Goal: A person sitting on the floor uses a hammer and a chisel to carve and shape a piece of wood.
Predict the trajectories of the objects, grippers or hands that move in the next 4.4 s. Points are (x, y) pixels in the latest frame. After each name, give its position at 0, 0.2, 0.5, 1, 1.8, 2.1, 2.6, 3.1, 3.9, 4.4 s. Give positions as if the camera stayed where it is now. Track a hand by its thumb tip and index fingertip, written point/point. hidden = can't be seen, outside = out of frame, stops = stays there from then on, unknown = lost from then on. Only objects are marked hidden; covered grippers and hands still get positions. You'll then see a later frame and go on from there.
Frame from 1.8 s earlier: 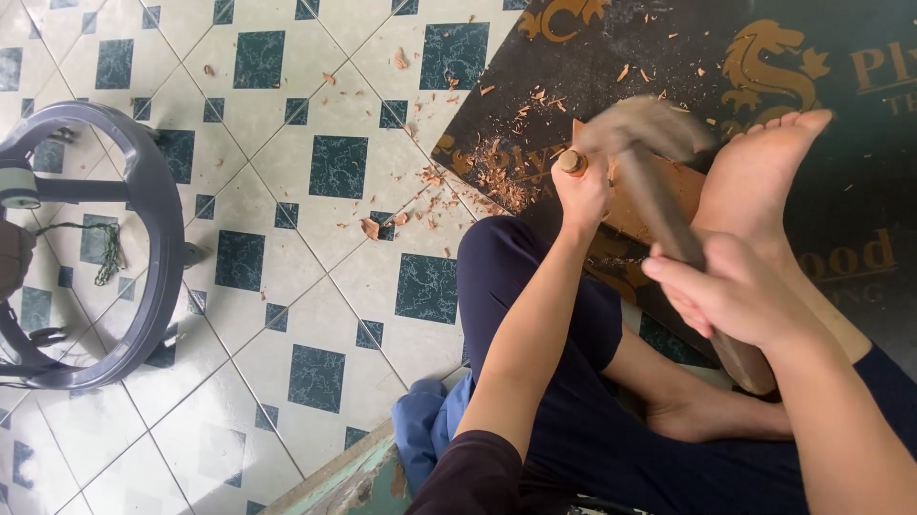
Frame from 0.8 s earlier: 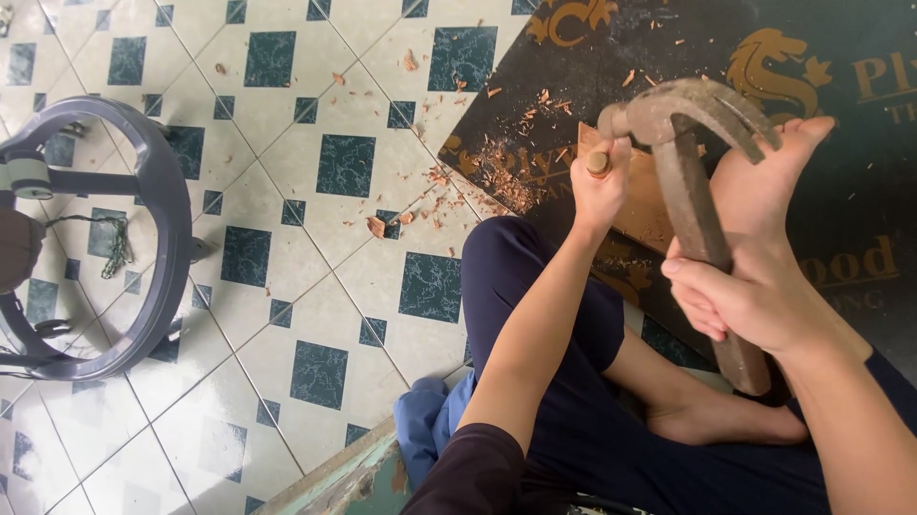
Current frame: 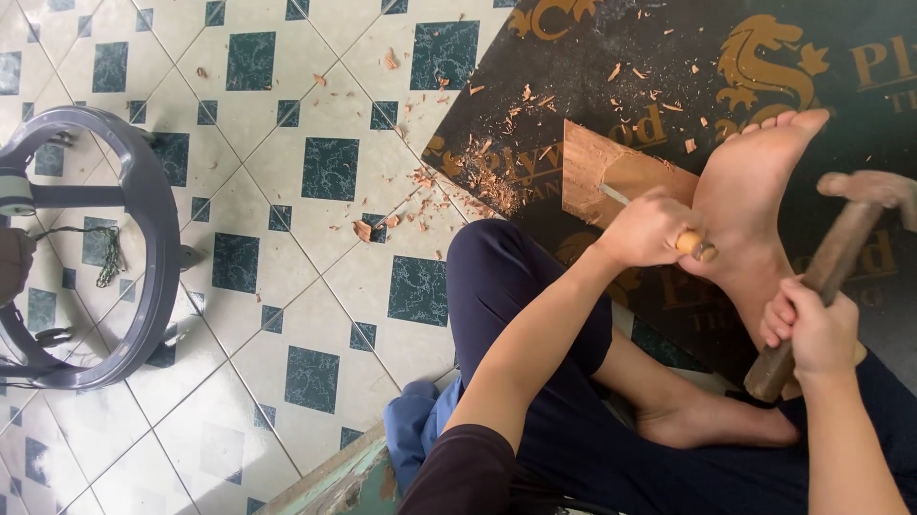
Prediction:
claw hammer with wooden handle: (827, 269) (843, 285) (825, 276) (818, 285) (818, 286) (817, 287) (820, 285) (801, 270) (665, 253) (679, 259)
chisel with orange wooden handle: (656, 222) (570, 174) (566, 180) (556, 179) (555, 193) (555, 194) (557, 191) (574, 178) (591, 183) (591, 177)
left hand: (714, 246)/(684, 247) (592, 150)/(598, 155) (577, 152)/(583, 179) (557, 147)/(556, 184) (553, 161)/(557, 199) (552, 163)/(557, 199) (553, 163)/(557, 198) (592, 144)/(572, 186) (624, 159)/(617, 183) (608, 173)/(595, 193)
right hand: (781, 281)/(794, 302) (801, 283)/(813, 304) (782, 282)/(794, 308) (783, 286)/(793, 308) (784, 283)/(791, 309) (782, 285)/(791, 305) (785, 284)/(791, 307) (761, 274)/(780, 301) (640, 275)/(675, 312) (648, 276)/(698, 324)

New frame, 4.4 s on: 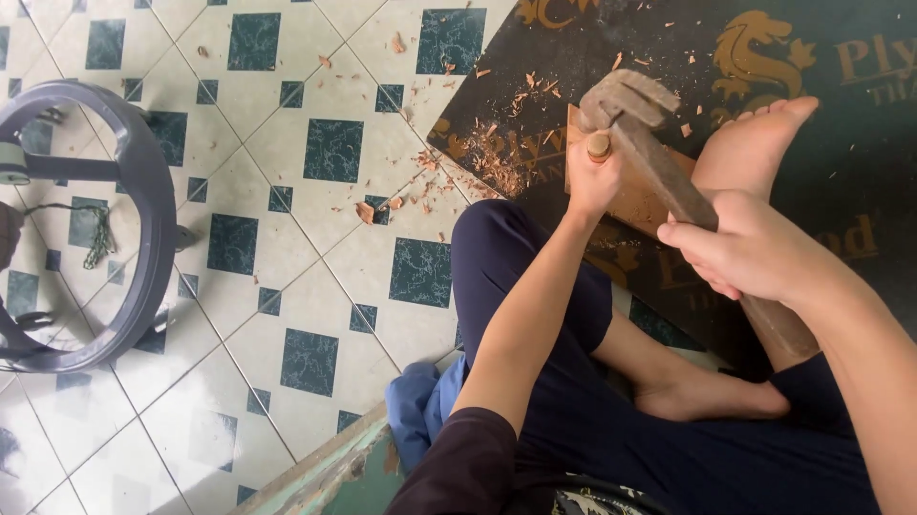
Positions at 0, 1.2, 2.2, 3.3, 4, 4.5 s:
claw hammer with wooden handle: (692, 209) (859, 276) (850, 298) (857, 283) (866, 296) (867, 271)
chisel with orange wooden handle: (599, 149) (616, 152) (559, 137) (614, 142) (573, 148) (525, 316)
left hand: (615, 145)/(603, 164) (636, 137)/(624, 159) (560, 106)/(563, 139) (640, 118)/(610, 153) (593, 118)/(580, 151) (637, 448)/(587, 344)
right hand: (662, 229)/(711, 269) (822, 271)/(835, 284) (826, 281)/(834, 314) (822, 275)/(835, 295) (824, 272)/(834, 301) (720, 194)/(732, 164)

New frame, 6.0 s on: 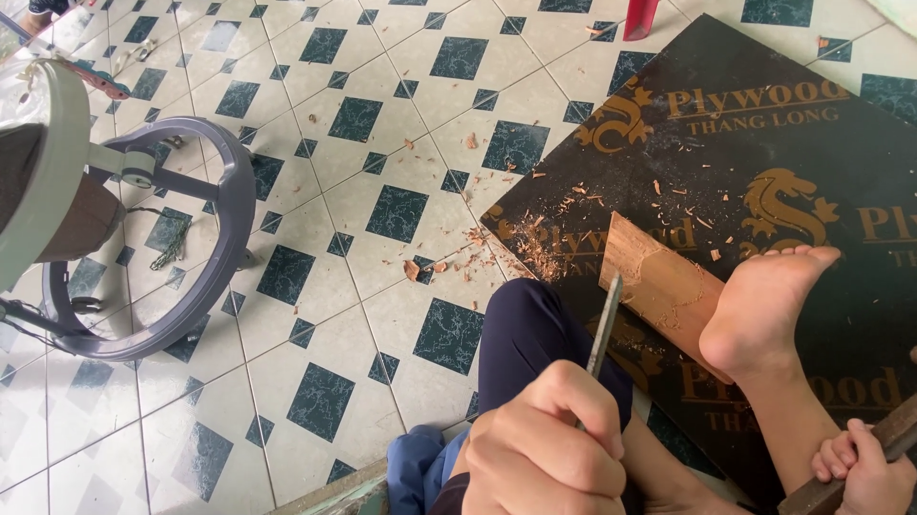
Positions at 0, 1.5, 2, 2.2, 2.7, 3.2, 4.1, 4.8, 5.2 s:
claw hammer with wooden handle: (885, 441) hidden (853, 459) (867, 430) (870, 451) (877, 443) (875, 448) (692, 343) (596, 313)
chisel with orange wooden handle: (582, 401) (630, 378) (628, 346) (603, 287) (600, 246) (601, 248) (600, 248) (603, 256) (609, 263)
left hand: (592, 485)/outside (574, 469)/(638, 478) (634, 380)/(597, 440) (619, 300)/(613, 315) (612, 217)/(605, 252) (611, 220)/(603, 252) (607, 221)/(603, 253) (614, 229)/(609, 260) (616, 232)/(616, 267)
right hand: (750, 312)/(761, 299) (771, 275)/(756, 285) (776, 284)/(790, 275) (840, 247)/(801, 255) (859, 419)/(863, 451) (854, 421)/(865, 450) (857, 420)/(867, 453) (662, 344)/(676, 390) (595, 336)/(617, 349)

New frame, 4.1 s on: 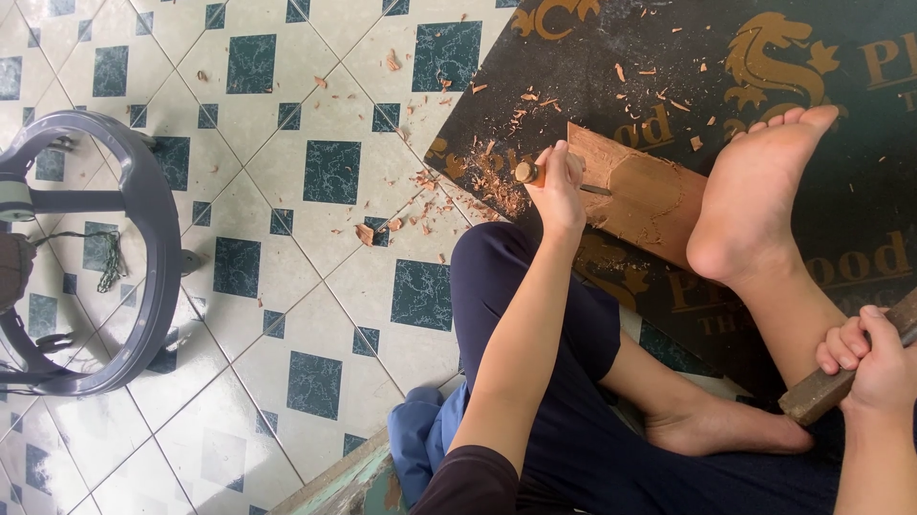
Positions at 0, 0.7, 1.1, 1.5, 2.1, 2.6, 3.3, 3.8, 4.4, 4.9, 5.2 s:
claw hammer with wooden handle: (881, 336) (676, 283) (563, 266) (559, 287) (591, 282) (732, 291) (750, 307) (772, 300) (771, 298) (774, 295) (766, 301)
chisel with orange wooden handle: (559, 180) (564, 189) (572, 197) (579, 205) (591, 188) (647, 185) (644, 186) (630, 187) (651, 179) (669, 190) (667, 189)
left hand: (562, 144)/(563, 186) (571, 154)/(572, 193) (575, 156)/(581, 200) (580, 159)/(588, 199) (604, 153)/(602, 196) (679, 169)/(669, 190) (686, 158)/(677, 192) (666, 154)/(640, 193) (691, 166)/(676, 190) (701, 172)/(703, 189) (702, 185)/(704, 187)
right hand: (862, 309)/(872, 343) (641, 290)/(662, 337) (565, 295)/(593, 300) (567, 312)/(590, 305) (584, 303)/(609, 318) (683, 302)/(698, 324) (714, 311)/(718, 326) (710, 317)/(722, 346) (715, 313)/(738, 345) (728, 301)/(739, 314) (728, 305)/(748, 332)

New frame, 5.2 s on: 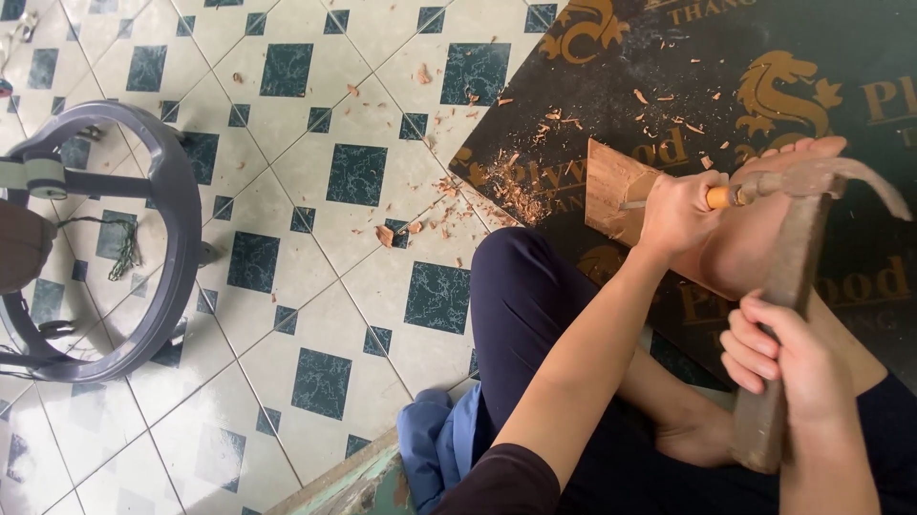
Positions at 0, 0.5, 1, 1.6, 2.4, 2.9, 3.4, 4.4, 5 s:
claw hammer with wooden handle: (784, 298) (798, 306) (772, 321) (766, 325) (772, 327) (772, 323) (785, 325) (850, 342) (877, 359)
chisel with orange wooden handle: (685, 200) (682, 211) (677, 209) (676, 203) (672, 214) (656, 220) (654, 208) (671, 211) (666, 207)
left hand: (718, 197)/(720, 200) (715, 220)/(702, 226) (706, 209)/(704, 213) (710, 212)/(703, 217) (704, 219)/(693, 227) (691, 224)/(678, 229) (680, 221)/(676, 217) (701, 217)/(686, 225) (703, 219)/(687, 219)
right hand: (747, 302)/(767, 326) (755, 316)/(771, 343) (735, 321)/(753, 347) (734, 329)/(749, 349) (736, 328)/(750, 349) (741, 320)/(763, 342) (745, 324)/(760, 347) (794, 346)/(804, 360) (814, 348)/(810, 377)

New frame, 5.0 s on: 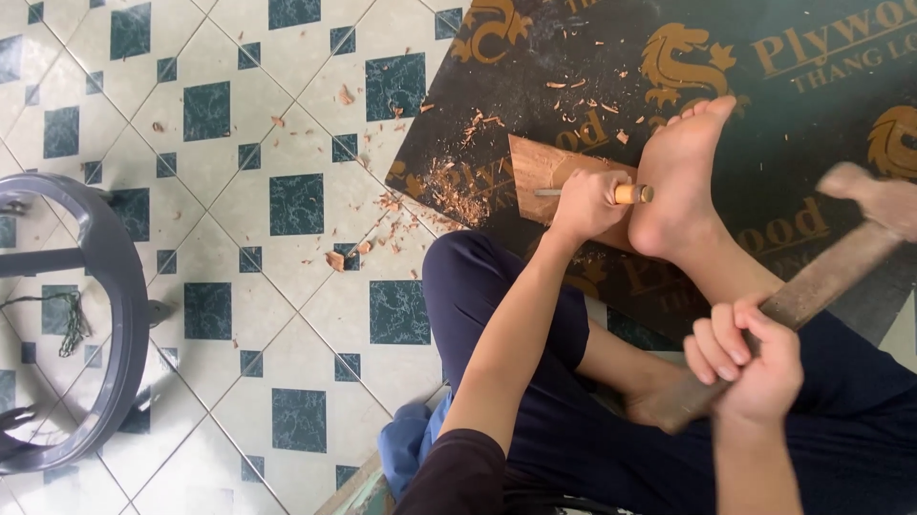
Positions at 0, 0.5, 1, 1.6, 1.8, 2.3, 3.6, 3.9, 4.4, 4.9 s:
claw hammer with wooden handle: (785, 308) (670, 300) (660, 292) (658, 298) (673, 303) (663, 299) (665, 295) (682, 288) (654, 293) (643, 294)
chisel with orange wooden handle: (595, 193) (590, 199) (593, 191) (587, 200) (587, 199) (585, 202) (582, 197) stops
left hand: (629, 198)/(615, 201) (627, 201)/(613, 204) (623, 204)/(614, 204) (619, 208)/(610, 207) (618, 206)/(610, 207) (619, 207)/(609, 208) (606, 201)/(598, 205) (605, 201)/(597, 206) (601, 201)/(592, 205) (607, 206)/(598, 206)
right hand: (732, 307)/(734, 334) (651, 300)/(662, 317) (638, 295)/(649, 316) (629, 300)/(645, 322) (649, 304)/(661, 319) (635, 298)/(649, 322) (646, 298)/(662, 327) (647, 294)/(665, 314) (628, 294)/(641, 311) (621, 293)/(631, 308)

